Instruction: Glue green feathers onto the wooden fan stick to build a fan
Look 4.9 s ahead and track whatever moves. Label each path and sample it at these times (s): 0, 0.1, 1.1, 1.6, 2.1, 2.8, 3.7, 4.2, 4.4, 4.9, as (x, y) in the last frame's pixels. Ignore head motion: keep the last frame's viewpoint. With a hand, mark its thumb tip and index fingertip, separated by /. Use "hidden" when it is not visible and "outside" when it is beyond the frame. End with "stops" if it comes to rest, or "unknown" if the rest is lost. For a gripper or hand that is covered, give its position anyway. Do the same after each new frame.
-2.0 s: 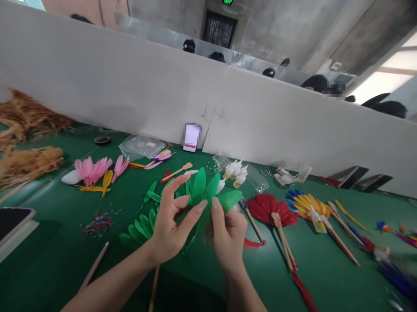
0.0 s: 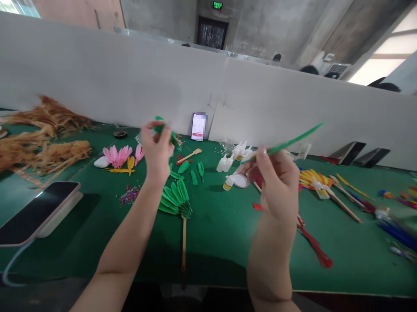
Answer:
single green feather: (287, 144) (274, 141) (201, 138) (189, 134) (187, 136) (188, 132) (176, 133) (164, 125) (179, 132) (177, 129)
pair of green feathers: (166, 133) (196, 149) (197, 163) (198, 174) stops
left hand: (174, 124)/(165, 126) (204, 146)/(197, 139) (209, 143)/(220, 149) (200, 140)/(214, 144) (196, 138)/(211, 144) (193, 134)/(209, 143) (180, 133)/(196, 135) (165, 123)/(180, 129) (186, 132)/(201, 138) (184, 132)/(199, 140)
right hand: (255, 148)/(250, 155) (243, 151)/(238, 158) (207, 167)/(206, 177) (226, 155)/(219, 166) (240, 150)/(225, 158) (210, 169)/(213, 178) (238, 153)/(234, 161) (241, 154)/(238, 153) (206, 171)/(211, 166) (216, 173)/(213, 174)

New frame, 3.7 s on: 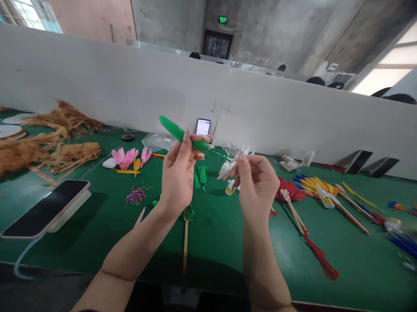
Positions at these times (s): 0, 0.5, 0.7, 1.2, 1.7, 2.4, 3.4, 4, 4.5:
single green feather: (184, 137) (174, 130) (187, 136) (185, 133) (188, 136) (168, 128) (196, 132) (207, 138) (213, 138)
left hand: (188, 137)/(202, 139) (175, 128)/(188, 133) (194, 136)/(206, 141) (192, 136)/(205, 143) (190, 136)/(202, 148) (169, 125)/(188, 135) (207, 143)/(219, 146) (215, 160)/(220, 156) (217, 161)/(225, 152)
right hand: (240, 156)/(236, 164) (243, 158)/(240, 157) (210, 172)/(215, 167) (219, 175)/(217, 175) (211, 190)/(210, 198) (235, 171)/(223, 168) (211, 182)/(209, 186) (205, 180)/(203, 187) (205, 182)/(195, 179)

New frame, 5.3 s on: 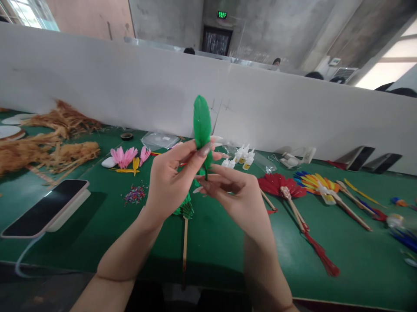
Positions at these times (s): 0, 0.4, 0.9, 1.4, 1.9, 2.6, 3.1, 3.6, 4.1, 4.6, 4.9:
single green feather: (203, 132) (211, 133) (213, 139) (215, 142) (213, 140) (211, 139) (218, 140) (211, 131) (206, 130) (234, 145) (235, 147)
left hand: (209, 150)/(216, 138) (218, 155)/(226, 143) (214, 155)/(221, 153) (213, 161)/(225, 157) (216, 157)/(225, 153) (212, 157)/(222, 154) (217, 161)/(224, 153) (215, 154)/(220, 146) (211, 150)/(216, 142) (222, 162)/(236, 157) (222, 162)/(238, 156)
right hand: (204, 186)/(198, 174) (199, 182)/(199, 186) (198, 186)/(189, 191) (198, 198)/(193, 200) (193, 209)/(189, 198) (191, 211)/(188, 202) (201, 186)/(200, 193) (209, 182)/(207, 197) (209, 180)/(206, 187) (216, 177)/(214, 183) (220, 176)/(213, 182)

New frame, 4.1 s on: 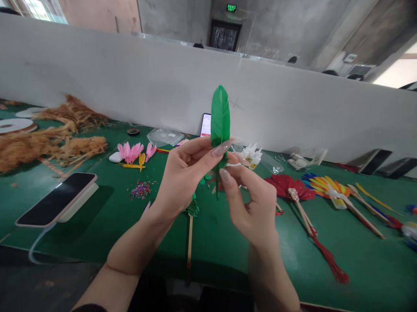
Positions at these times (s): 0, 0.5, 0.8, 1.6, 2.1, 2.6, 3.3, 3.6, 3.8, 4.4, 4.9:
single green feather: (220, 127) (247, 143) (248, 145) (216, 128) (225, 132) (216, 129) (212, 128) (219, 130) (213, 128) (176, 112) (192, 115)
left hand: (226, 147)/(230, 139) (235, 161)/(250, 155) (234, 161)/(252, 155) (224, 142)/(227, 136) (232, 147)/(236, 141) (224, 143)/(227, 134) (221, 142)/(225, 135) (225, 145)/(230, 140) (219, 140)/(224, 133) (184, 125)/(192, 117) (206, 131)/(209, 125)
right hand: (220, 179)/(217, 185) (226, 176)/(224, 182) (230, 175)/(222, 181) (219, 177)/(219, 173) (221, 174)/(220, 184) (239, 172)/(234, 178) (211, 184)/(218, 193) (215, 185)/(222, 198) (215, 186)/(222, 199) (234, 173)/(232, 185) (213, 181)/(216, 189)

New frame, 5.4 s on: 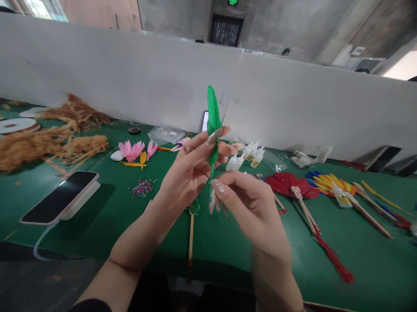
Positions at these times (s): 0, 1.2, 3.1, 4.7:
single green feather: (214, 127) (200, 113) hidden (22, 59)
left hand: (215, 134)/(223, 129) (201, 129)/(209, 130) unknown
right hand: (213, 188)/(212, 204) (226, 166)/(219, 181) (133, 185)/(135, 186) (127, 161)/(126, 175)

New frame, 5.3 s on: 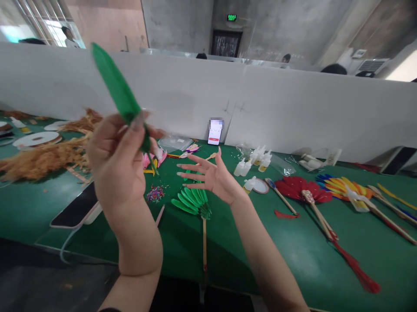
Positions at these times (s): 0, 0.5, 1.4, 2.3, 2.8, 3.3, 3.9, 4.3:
single green feather: (124, 100) (220, 186) (223, 200) (221, 202) (224, 199) stops
left hand: (149, 121)/(151, 120) (227, 194)/(221, 181) (206, 187)/(204, 185) (217, 235)/(214, 211) stops
right hand: (218, 151)/(186, 157) (223, 176)/(216, 177) (224, 190)/(223, 188) (222, 192)/(221, 190) (227, 188)/(226, 187) (228, 188)/(227, 187) (229, 191)/(228, 190) (230, 187)/(230, 189)

